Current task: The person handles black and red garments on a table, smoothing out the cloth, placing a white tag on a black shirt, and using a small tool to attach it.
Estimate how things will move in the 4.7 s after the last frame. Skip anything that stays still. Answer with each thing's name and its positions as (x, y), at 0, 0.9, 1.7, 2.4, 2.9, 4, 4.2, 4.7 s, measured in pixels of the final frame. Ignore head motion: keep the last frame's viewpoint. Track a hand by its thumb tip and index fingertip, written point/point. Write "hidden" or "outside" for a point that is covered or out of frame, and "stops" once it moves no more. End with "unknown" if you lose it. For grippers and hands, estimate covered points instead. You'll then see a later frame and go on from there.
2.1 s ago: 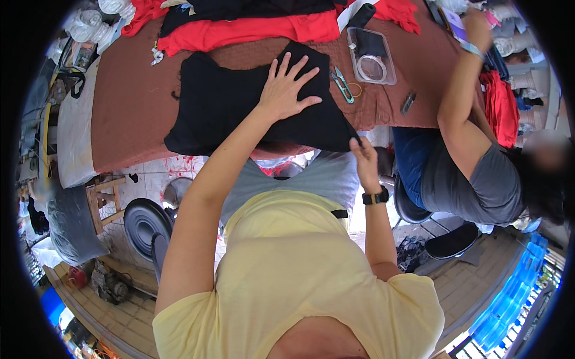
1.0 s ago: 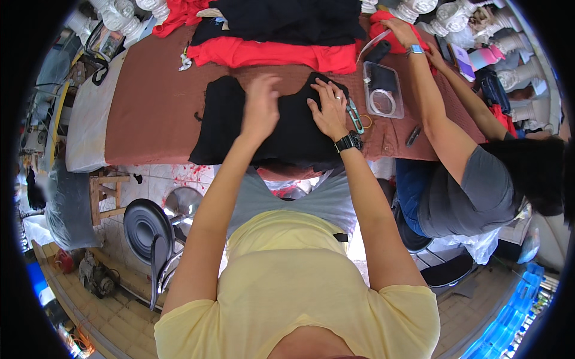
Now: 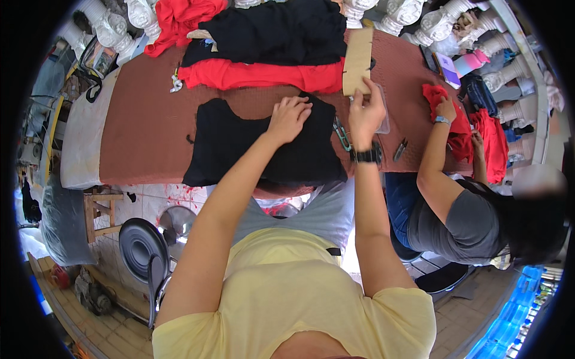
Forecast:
white notched cardboard template: (358, 61) (292, 115) (286, 134) stops
left hand: (308, 113)/(309, 105) (292, 93)/(293, 87) (285, 116)/(280, 100) (289, 169)/(283, 134) (286, 169)/(280, 137) unknown
right hand: (359, 93)/(365, 80) (308, 108)/(308, 97) (301, 110)/(304, 96) stops

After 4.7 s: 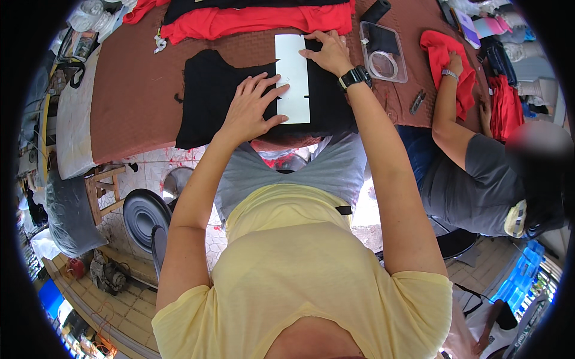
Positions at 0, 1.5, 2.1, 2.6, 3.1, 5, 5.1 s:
right hand: (301, 54)/(307, 38) (368, 44)/(371, 36) (371, 42)/(370, 38) (369, 42)/(371, 40) (370, 42)/(371, 42) (313, 95)/(312, 91) (313, 97)/(311, 91)

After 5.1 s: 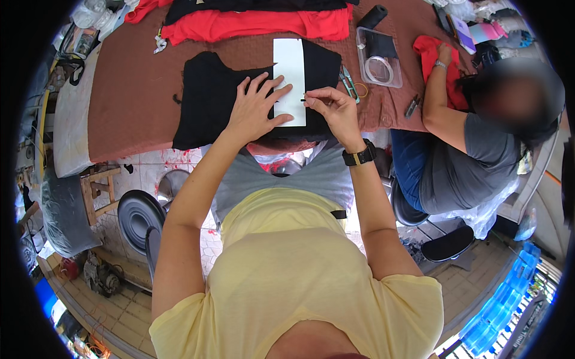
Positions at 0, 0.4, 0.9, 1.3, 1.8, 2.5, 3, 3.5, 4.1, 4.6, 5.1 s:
small metal tag: (305, 96) (303, 96) (302, 96) hidden hidden hidden hidden hidden hidden (337, 74) (307, 84)
right hand: (309, 100)/(308, 95) (306, 101)/(306, 94) (306, 102)/(304, 93) (352, 79)/(350, 74) (386, 66)/(382, 62) (370, 47)/(366, 42) (365, 49)/(362, 44) (364, 51)/(365, 48) (379, 46)/(379, 42) (339, 77)/(339, 72) (316, 86)/(311, 79)

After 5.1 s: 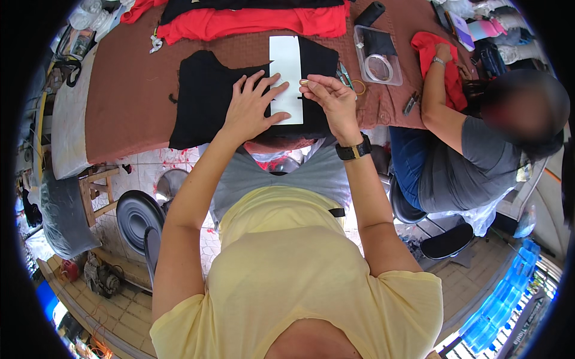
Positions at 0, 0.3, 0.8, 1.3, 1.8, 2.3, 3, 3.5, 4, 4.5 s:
small metal tag: (304, 82) (305, 85) (297, 96) stops
left hand: (288, 115)/(286, 85) (287, 115)/(286, 84) (288, 115)/(288, 86) (288, 116)/(291, 88) (287, 116)/(296, 97) unknown
right hand: (313, 84)/(308, 77) (311, 86)/(308, 79) (305, 99)/(301, 94) (307, 96)/(304, 88) (304, 94)/(305, 84) (306, 94)/(307, 83) (360, 45)/(361, 43) (310, 87)/(311, 84) (305, 97)/(305, 94) (306, 97)/(306, 94)

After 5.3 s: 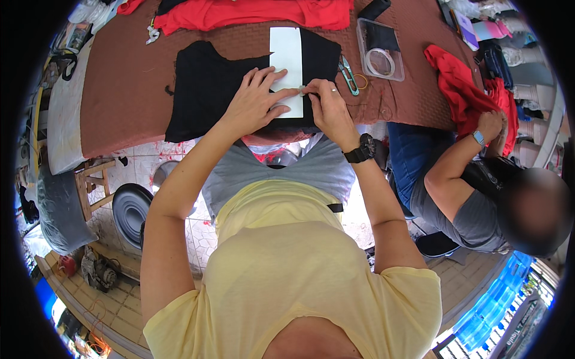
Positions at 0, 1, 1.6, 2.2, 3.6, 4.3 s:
white notched cardboard template: (287, 72) (289, 69) (293, 68) (310, 13) (357, 10) (357, 10)
left hand: (287, 108)/(296, 90) (285, 75)/(265, 68) (295, 76)/(270, 56) (309, 24)/(289, 14) (279, 98)/(298, 89) (300, 108)/(302, 96)
right hand: (314, 96)/(312, 85) (303, 105)/(303, 90) (302, 107)/(301, 91) (299, 110)/(299, 92) (300, 119)/(305, 99) (306, 85)/(307, 81)

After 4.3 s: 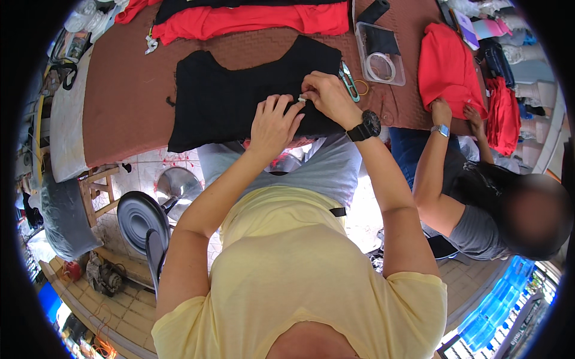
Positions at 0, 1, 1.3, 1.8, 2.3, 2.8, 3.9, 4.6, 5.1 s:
white tape roll: (380, 67) (380, 67) (378, 66) (398, 58) (397, 59) (316, 83) (309, 84) (307, 87) (292, 94)
left hand: (301, 116)/(302, 104) (302, 118)/(305, 100) (307, 121)/(305, 102) (306, 108)/(303, 101) (312, 96)/(318, 76) (309, 92)/(310, 78) (297, 99)/(289, 91) (290, 95)/(286, 91) (295, 103)/(288, 81)
right hand: (306, 93)/(308, 88) (330, 95)/(330, 89) (376, 72)/(379, 69) (407, 50)/(406, 48) (420, 65)/(412, 65) (339, 79)/(332, 74) (300, 111)/(301, 103) (298, 112)/(300, 102) (293, 106)/(290, 92)

